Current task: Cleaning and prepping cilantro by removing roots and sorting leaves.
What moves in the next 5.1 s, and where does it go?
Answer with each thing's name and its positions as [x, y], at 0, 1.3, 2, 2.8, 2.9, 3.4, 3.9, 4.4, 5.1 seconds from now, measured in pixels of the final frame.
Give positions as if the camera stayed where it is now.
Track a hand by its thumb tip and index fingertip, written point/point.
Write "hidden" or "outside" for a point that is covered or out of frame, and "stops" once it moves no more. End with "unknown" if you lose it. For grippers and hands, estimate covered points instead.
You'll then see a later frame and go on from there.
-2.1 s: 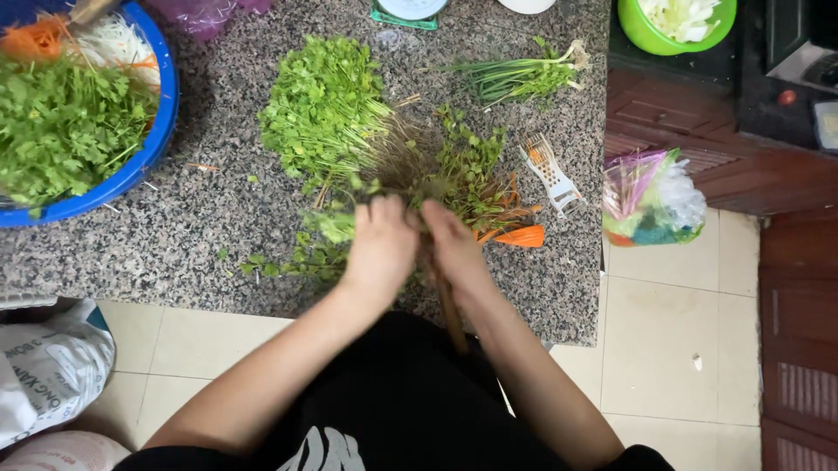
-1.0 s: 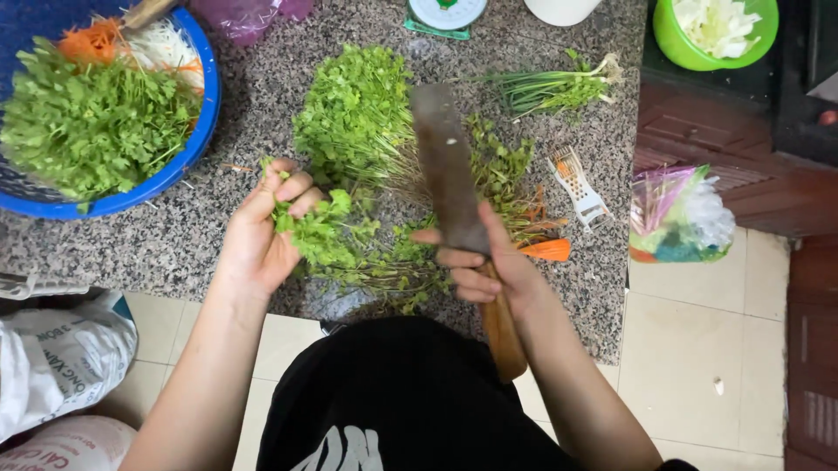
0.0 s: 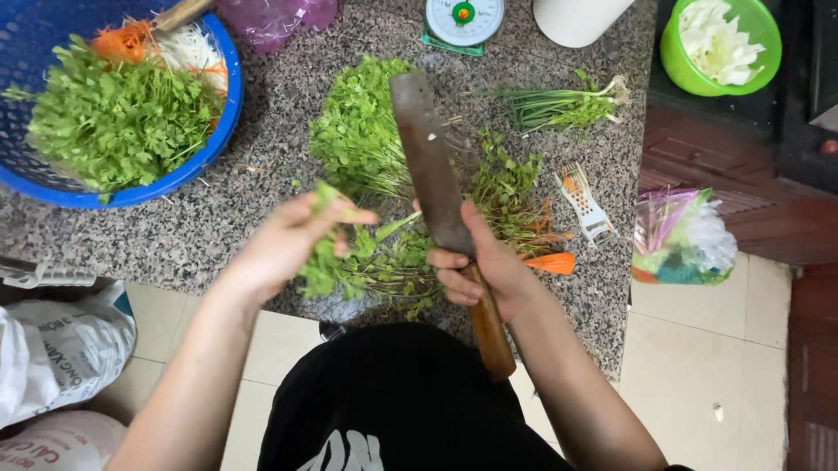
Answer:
cleaver with wooden handle: [449, 225] [475, 216] [459, 253] stops
handful of leafy cilantro: [333, 249] [373, 232] [381, 229] [376, 232] [374, 230] [370, 234] [354, 226] [356, 230] [368, 214]
yellowed cilantro leaf: hidden hidden hidden [409, 227] [408, 226] [400, 220] [435, 217] [452, 205] hidden
left hand: [338, 200]/[359, 213] [349, 181]/[367, 187] [344, 208]/[355, 189] [367, 193]/[375, 181] [363, 192]/[373, 180] [350, 188]/[362, 183] [333, 180]/[348, 181] [332, 185]/[352, 177] [335, 176]/[360, 157]
right hand: [469, 201]/[418, 212] [470, 229]/[509, 216] [434, 224]/[434, 213] [414, 222]/[409, 217] [414, 220]/[408, 217] [406, 230]/[415, 220] [458, 213]/[457, 216] [477, 206]/[473, 208] [393, 243]/[401, 234]

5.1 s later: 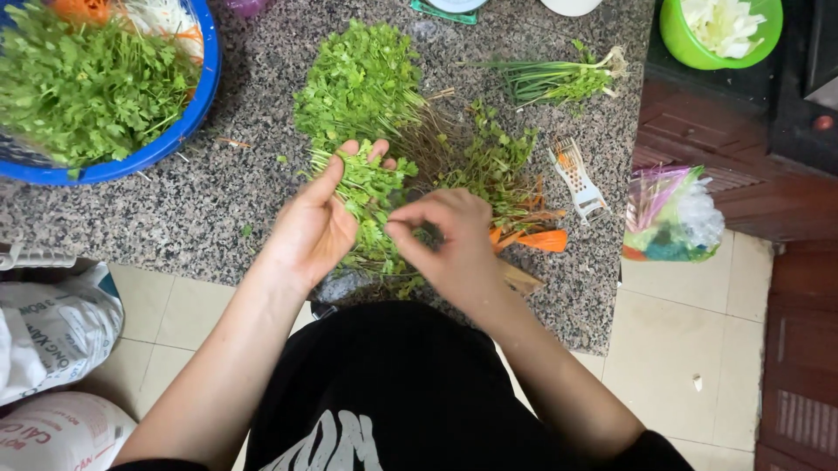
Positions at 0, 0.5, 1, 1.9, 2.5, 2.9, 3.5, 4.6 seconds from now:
handful of leafy cilantro: [364, 196] [360, 196] [339, 194] [40, 26] hidden hidden hidden hidden
left hand: [330, 156]/[357, 137] [314, 156]/[340, 139] [290, 154]/[313, 136] [5, 10]/outside [117, 85]/[101, 89] [89, 76]/[86, 80] [21, 30]/[37, 33] [105, 95]/[105, 84]
right hand: [391, 227]/[399, 218] [400, 223]/[409, 218] [525, 195]/[554, 167] [521, 213]/[532, 198] [504, 211]/[518, 190] [503, 215]/[515, 194] [489, 221]/[501, 198] [481, 226]/[497, 201]

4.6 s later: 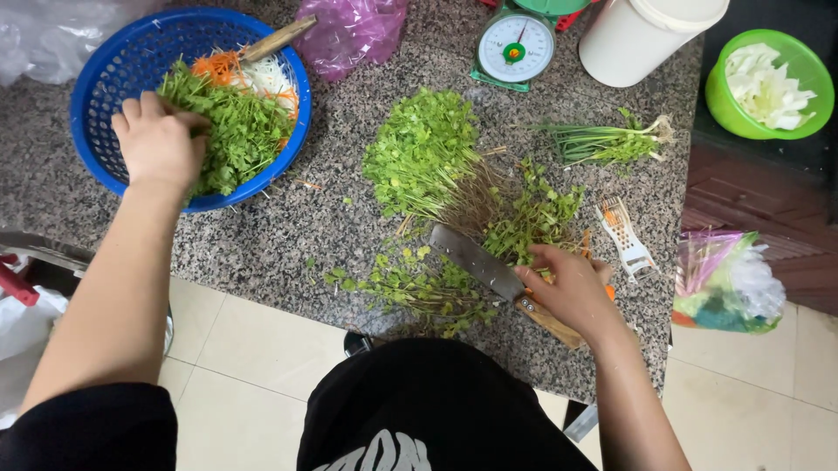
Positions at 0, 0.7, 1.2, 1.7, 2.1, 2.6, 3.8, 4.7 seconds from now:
cleaver with wooden handle: [503, 284] [503, 284] [503, 284] [503, 284] [503, 284] [526, 290] [676, 278] [720, 276]
multi-stem cilantro sprig: hidden hidden hidden hidden hidden hidden [449, 223] [476, 272]
left hand: [200, 140]/[201, 131] [214, 98]/[222, 122] [428, 281]/[432, 267] [340, 267]/[344, 255] [347, 301]/[349, 284] [404, 264]/[409, 259] [464, 214]/[462, 212] [490, 265]/[501, 255]
right hand: [516, 271]/[531, 249] [514, 265]/[524, 246] [469, 253]/[455, 260] [492, 284]/[484, 282] [473, 307]/[472, 303] [523, 321]/[533, 293] [562, 282]/[523, 262] [565, 260]/[541, 308]

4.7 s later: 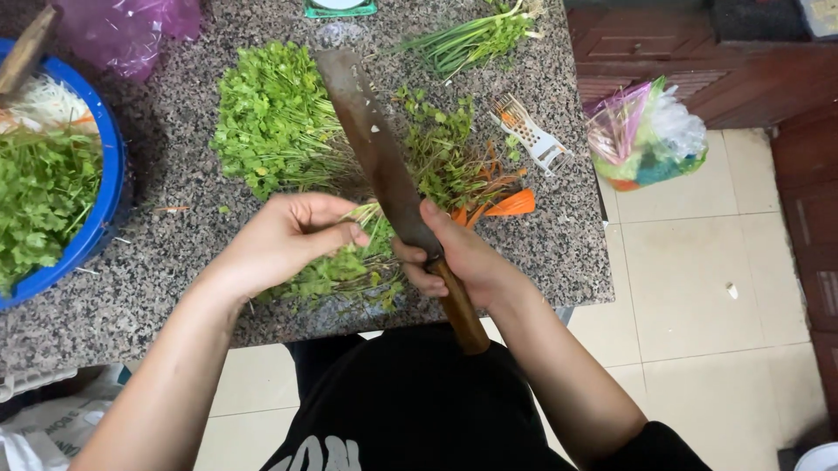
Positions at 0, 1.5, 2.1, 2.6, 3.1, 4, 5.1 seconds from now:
cleaver with wooden handle: [401, 204] [387, 225] [377, 236] [368, 236] [370, 249] [374, 248] [294, 211]
multi-stem cilantro sprig: [343, 246] [360, 272] [334, 258] [340, 258] [357, 259] hidden hidden
left hand: [352, 233]/[367, 216] [361, 253]/[376, 250] [353, 247]/[366, 239] [357, 244]/[364, 243] [365, 252]/[364, 257] [268, 213]/[276, 210] [326, 224]/[337, 226]
right hand: [430, 196]/[427, 257] [424, 209]/[427, 272] [418, 216]/[425, 275] [409, 228]/[392, 249] [390, 242]/[375, 244] [474, 195]/[442, 225] [405, 202]/[360, 216]

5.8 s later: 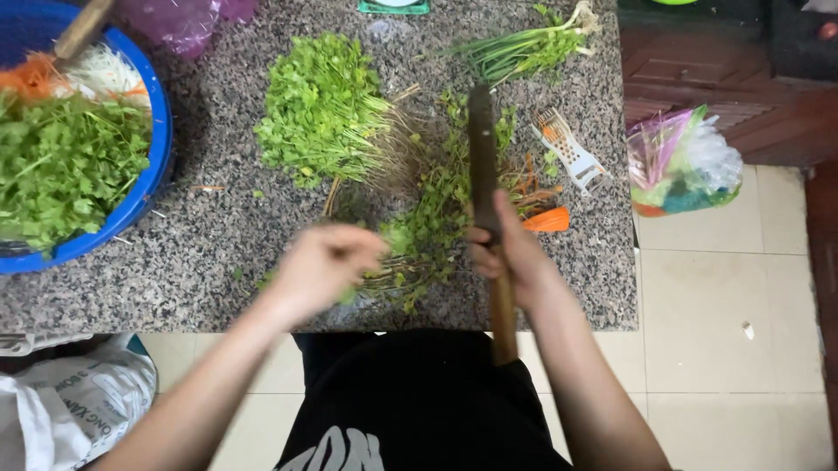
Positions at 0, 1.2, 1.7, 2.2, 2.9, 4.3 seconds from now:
cleaver with wooden handle: [490, 222] [486, 227] [442, 213] [527, 209] [517, 225] [470, 208]
small cilantro sprig: hidden [353, 158] [401, 226] [130, 177] hidden hidden
left hand: [378, 253]/[386, 249] [365, 169]/[362, 166] [410, 208]/[415, 208] [208, 152]/[209, 160] [357, 154]/[349, 141] [394, 188]/[391, 190]
right hand: [504, 190]/[464, 204] [500, 210]/[452, 223] [465, 210]/[456, 259] [548, 180]/[508, 206] [537, 193]/[491, 201] [499, 198]/[471, 240]

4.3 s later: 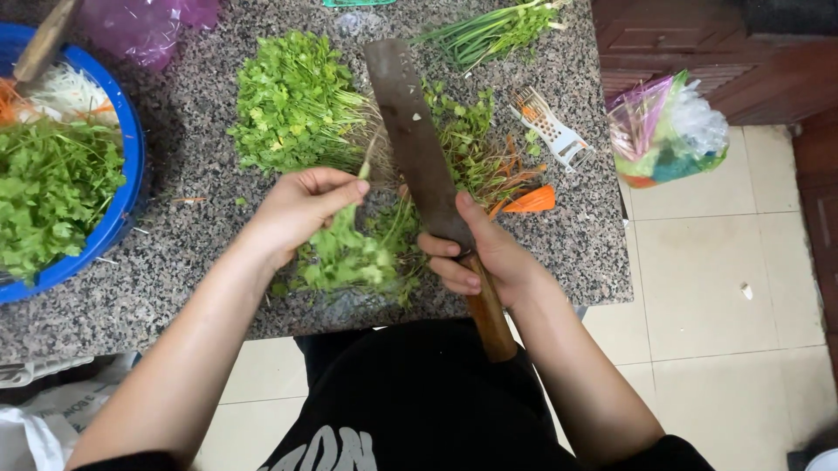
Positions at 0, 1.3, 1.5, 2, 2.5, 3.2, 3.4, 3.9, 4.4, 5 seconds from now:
cleaver with wooden handle: [436, 203] [494, 205] [473, 220] [436, 231] [432, 221] [422, 214] [433, 214] [495, 217] [480, 223] [483, 222]
long cilantro sprig with root: hidden [325, 210] [331, 212] [343, 203] [373, 227] [377, 241] [392, 242] [140, 207] hidden hidden
left hand: [362, 190]/[361, 192] [340, 233]/[336, 241] [331, 210]/[334, 206] [348, 211]/[349, 198] [376, 205]/[370, 210] [396, 226]/[400, 221] [424, 254]/[428, 243] [130, 154]/[134, 156] [120, 170]/[76, 125] [143, 171]/[158, 160]
right hand: [463, 190]/[440, 234] [509, 179]/[493, 223] [484, 192]/[462, 219] [441, 213]/[408, 219] [442, 212]/[406, 215] [438, 214]/[410, 223] [434, 206]/[416, 202] [500, 185]/[484, 212] [487, 188]/[455, 208] [491, 190]/[453, 208]

